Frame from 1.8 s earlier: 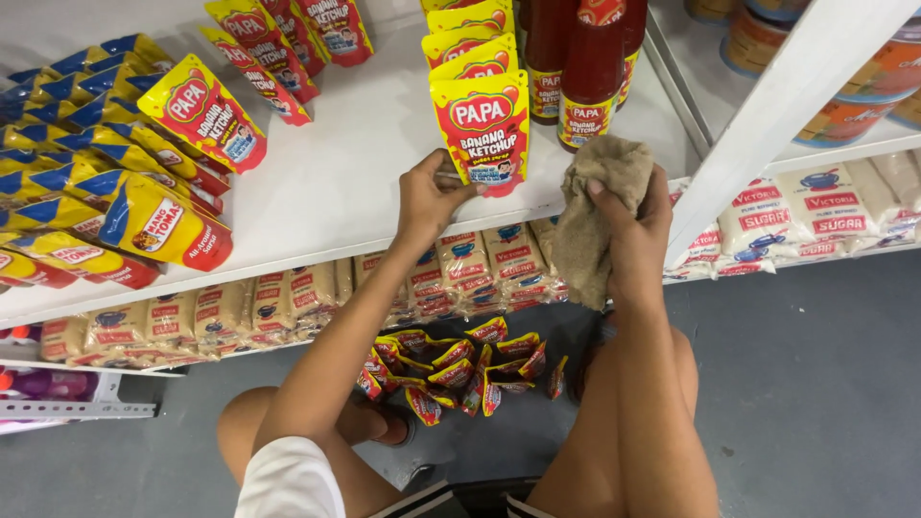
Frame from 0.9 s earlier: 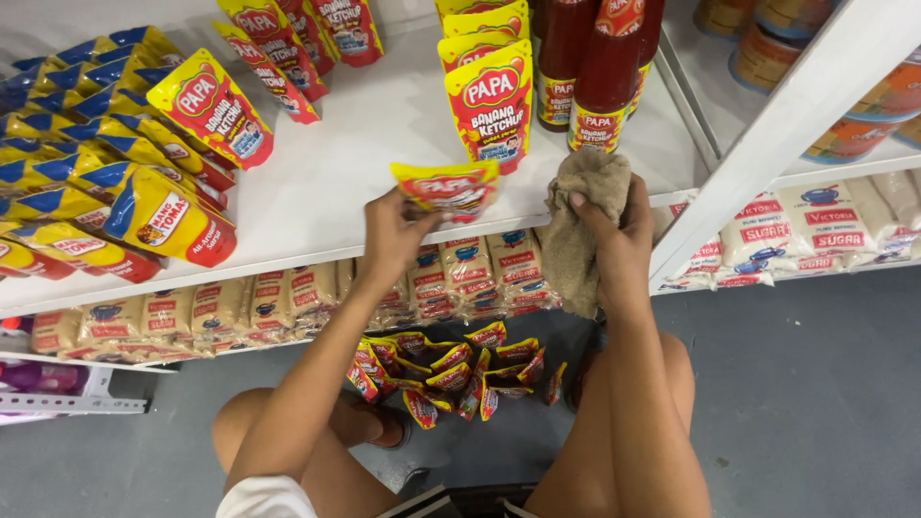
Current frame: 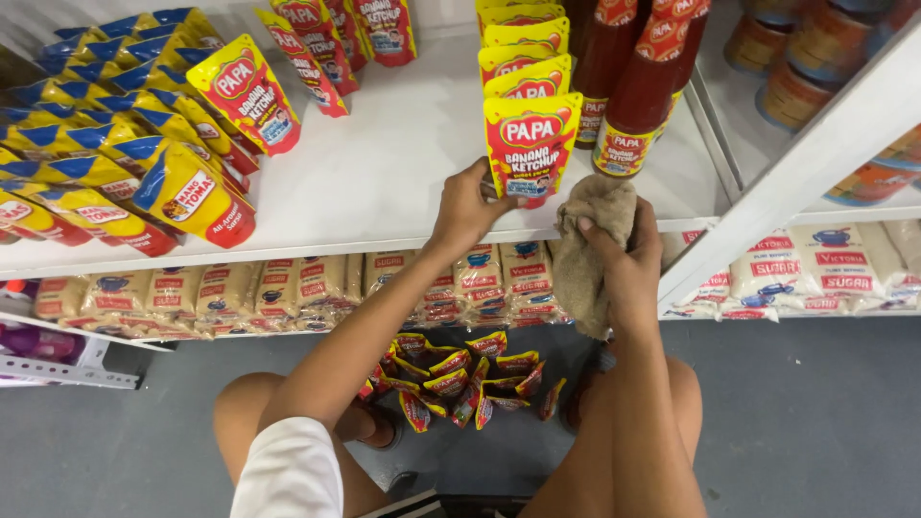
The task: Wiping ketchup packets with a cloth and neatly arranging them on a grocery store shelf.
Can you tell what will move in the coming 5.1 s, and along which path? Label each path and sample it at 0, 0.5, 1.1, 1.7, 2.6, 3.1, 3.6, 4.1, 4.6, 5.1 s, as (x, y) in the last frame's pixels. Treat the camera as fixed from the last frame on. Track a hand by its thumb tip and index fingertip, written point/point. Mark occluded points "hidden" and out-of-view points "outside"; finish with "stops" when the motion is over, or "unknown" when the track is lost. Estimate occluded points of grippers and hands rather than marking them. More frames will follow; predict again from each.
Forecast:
brown cloth: (590, 248) (543, 262) (460, 279) (485, 367) (384, 372) (385, 383) (398, 372) (394, 368) (430, 381) (522, 265)
red and yellow ketchup pouch: (384, 26) (384, 26) (388, 41) (385, 347) (381, 286) (391, 301) (408, 309) (399, 308) (351, 325) (386, 111)
left hand: (525, 201)/(507, 176) (428, 105)/(418, 72) (383, 17)/(384, 3) (418, 294)/(424, 261) (348, 309)/(393, 291) (374, 326)/(416, 318) (368, 324)/(419, 311) (378, 331)/(422, 326) (378, 338)/(375, 323) (398, 138)/(391, 127)
right hand: (585, 221)/(606, 193) (533, 273)/(573, 228) (443, 305)/(457, 252) (459, 357)/(444, 282) (379, 430)/(363, 353) (383, 404)/(390, 329) (381, 416)/(378, 340) (380, 408)/(382, 335) (416, 360)/(421, 332) (517, 260)/(534, 238)

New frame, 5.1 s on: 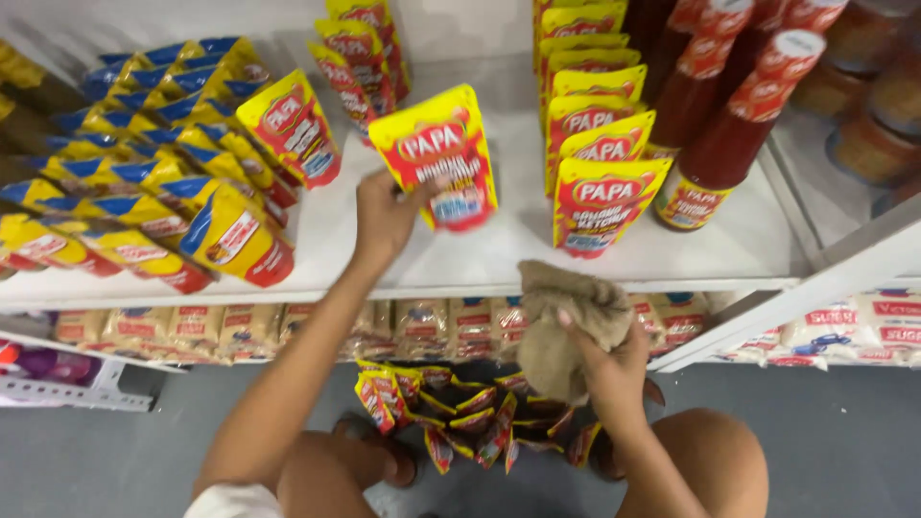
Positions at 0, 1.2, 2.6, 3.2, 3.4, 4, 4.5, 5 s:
brown cloth: (567, 324) (528, 332) (515, 396) (425, 402) (483, 337) (437, 406) (470, 389) (485, 434)
red and yellow ketchup pouch: (439, 161) (495, 37) outside stops
red and yellow ketchup pouch: (345, 94) (345, 94) (476, 320) (481, 310) (483, 324) (465, 331) (444, 339) (408, 347)
left hand: (443, 184)/(436, 172) (482, 67)/(475, 55) (465, 281)/(483, 268) (440, 343)/(467, 320) (459, 352)/(500, 335) (428, 356)/(470, 333) (400, 349)/(448, 326) (381, 342)/(406, 327)
right hand: (562, 319)/(580, 295) (509, 347)/(519, 300) (505, 348)/(499, 330) (452, 424)/(429, 375) (458, 361)/(470, 292) (440, 413)/(444, 345) (458, 398)/(468, 349) (487, 393)/(499, 364)

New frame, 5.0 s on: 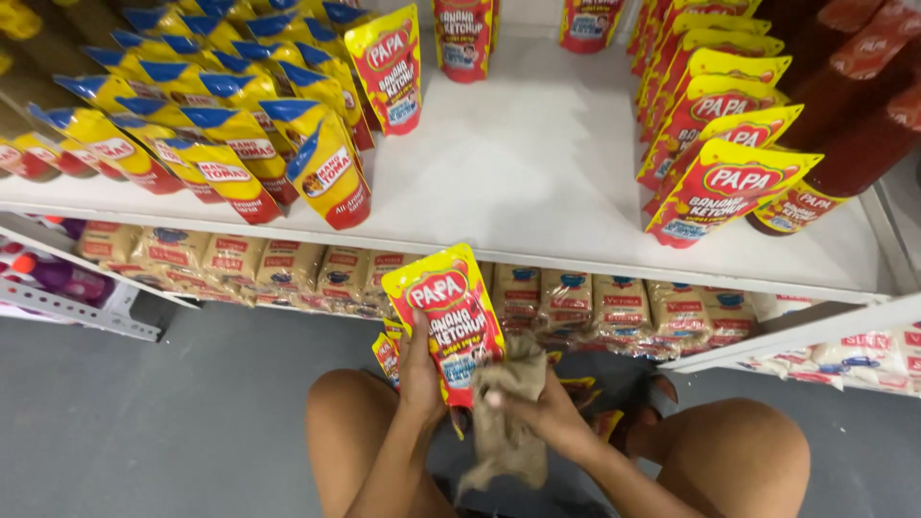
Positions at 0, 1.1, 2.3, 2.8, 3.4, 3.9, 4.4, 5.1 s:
brown cloth: (507, 417) (582, 276) (573, 284) (616, 276) (565, 363) (570, 309) (536, 358) (488, 357)
red and yellow ketchup pouch: (449, 322) (562, 26) (586, 17) stops
red and yellow ketchup pouch: (462, 36) (462, 36) (462, 36) (498, 90) (527, 335) (497, 317) (538, 312) (516, 283)
left hand: (421, 314)/(445, 302) (553, 56)/(552, 24) (526, 39)/outside (482, 63)/(488, 60) (518, 292)/(528, 257) (483, 310)/(519, 293) (523, 343)/(541, 317) (466, 315)/(503, 301)
right hand: (514, 378)/(527, 351) (579, 292)/(604, 250) (570, 297)/(588, 253) (608, 287)/(627, 250) (542, 325)/(533, 312) (549, 305)/(581, 273) (525, 362)/(555, 284) (473, 384)/(480, 313)

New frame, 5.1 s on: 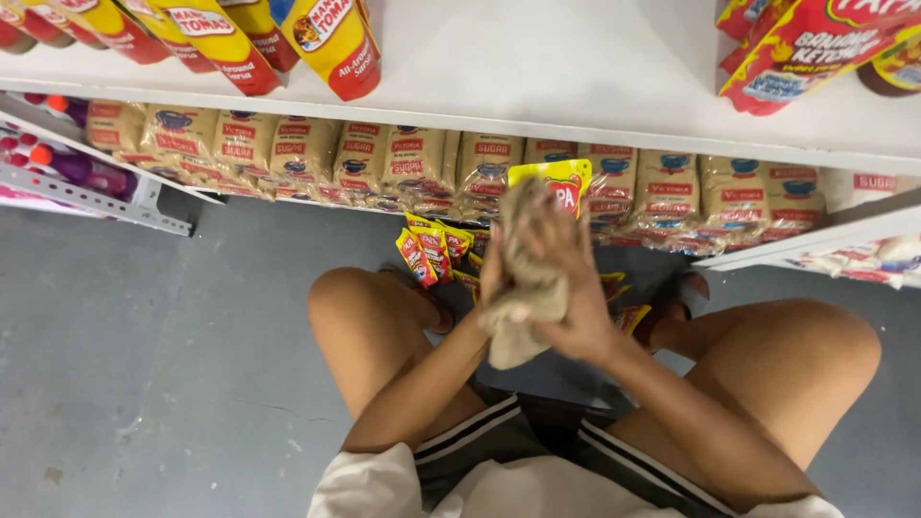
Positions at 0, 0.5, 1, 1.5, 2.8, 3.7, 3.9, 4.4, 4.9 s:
brown cloth: (525, 276) (534, 293) (557, 291) (562, 288) (672, 209) (633, 216) (623, 214) (612, 222) (650, 201)
red and yellow ketchup pouch: (554, 194) (517, 215) (533, 201) (534, 202) outside outside outside outside outside
left hand: (495, 229)/(537, 215) (509, 258)/(527, 223) (533, 232)/(534, 219) (543, 233)/(546, 221) outside outside outside outside outside
right hand: (507, 303)/(518, 227) (521, 287)/(544, 216) (566, 249)/(570, 231) (567, 247)/(577, 223) (682, 177)/(692, 159) (621, 189)/(628, 159) (609, 190)/(613, 162) (605, 197)/(606, 177) (702, 173)/(682, 161)

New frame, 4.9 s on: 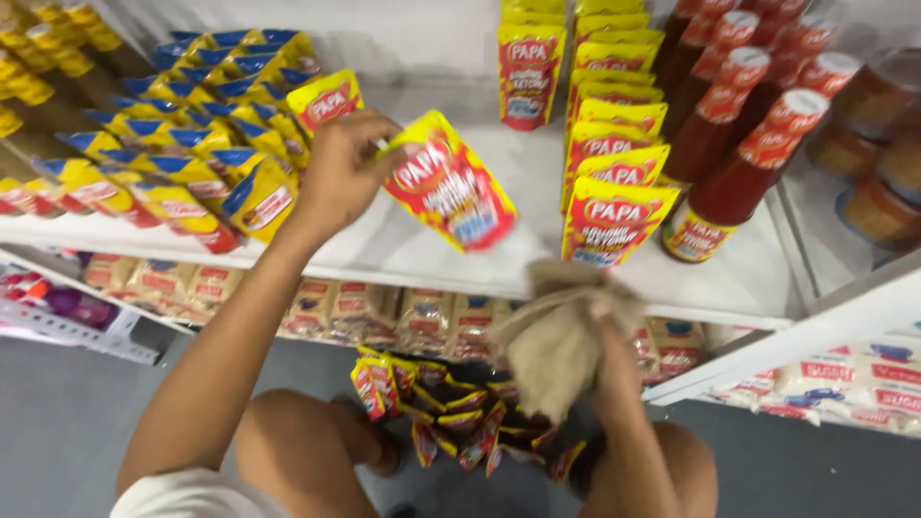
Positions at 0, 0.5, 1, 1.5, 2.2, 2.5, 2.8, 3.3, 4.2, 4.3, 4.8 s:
brown cloth: (558, 338) (543, 363) (530, 360) (501, 341) (394, 423) (466, 372) (456, 391) (471, 389) (525, 358) (535, 360) (536, 354)
red and yellow ketchup pouch: (446, 183) (491, 362) (469, 377) (481, 429) (419, 357) (455, 425) (410, 381) (408, 338) (530, 104) (544, 110) (544, 96)
left hand: (416, 154)/(407, 145) (470, 311)/(489, 289) (456, 373)/(486, 355) (456, 402)/(488, 387) (390, 378)/(429, 359) (450, 404)/(470, 384) (414, 386)/(422, 362) (428, 377)/(417, 357) (528, 133)/(520, 116) (538, 132)/(529, 113) (544, 146)/(521, 112)
right hand: (592, 315)/(583, 304) (522, 333)/(511, 321) (511, 369)/(522, 345) (471, 381)/(483, 347) (384, 448)/(402, 376) (449, 391)/(472, 330) (444, 388)/(449, 364) (446, 393)/(456, 356) (513, 372)/(523, 341) stops

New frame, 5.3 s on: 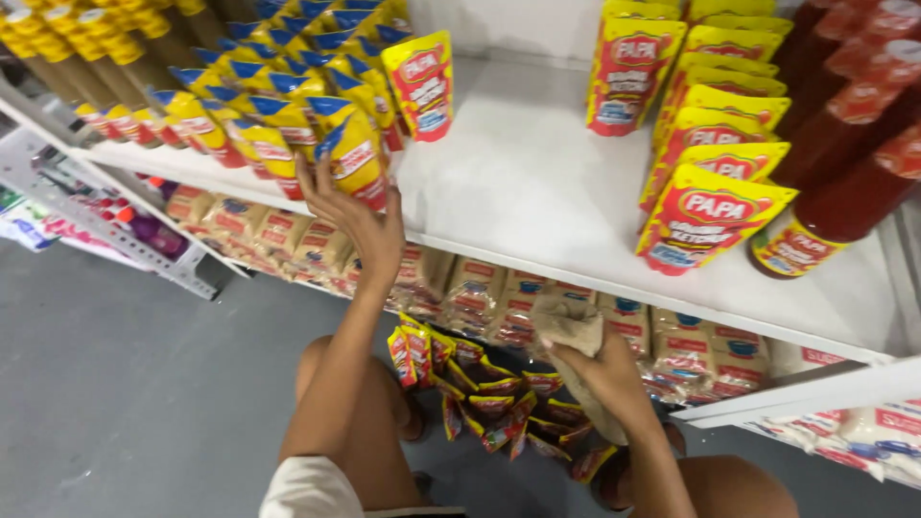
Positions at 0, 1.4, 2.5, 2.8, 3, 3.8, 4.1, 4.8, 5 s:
brown cloth: (573, 342) (555, 382) (502, 385) (517, 376) (456, 412) (511, 393) (523, 400) (593, 352) (588, 352)
red and yellow ketchup pouch: (422, 86) (519, 348) (514, 317) (501, 340) (487, 311) (468, 343) (475, 306) (550, 140) (586, 110)
left hand: (405, 184)/(342, 154) (525, 323)/(527, 289) (474, 335)/(520, 328) (488, 346)/(542, 347) (474, 338)/(498, 330) (435, 321)/(484, 309) (464, 316)/(467, 294) (560, 172)/(553, 149) (597, 139)/(592, 117)
right hand: (549, 345)/(561, 316) (551, 350)/(557, 332) (475, 390)/(501, 330) (500, 378)/(488, 354) (447, 420)/(463, 353) (522, 358)/(504, 349) (507, 376)/(526, 339) (575, 354)/(610, 313) (565, 357)/(613, 308)

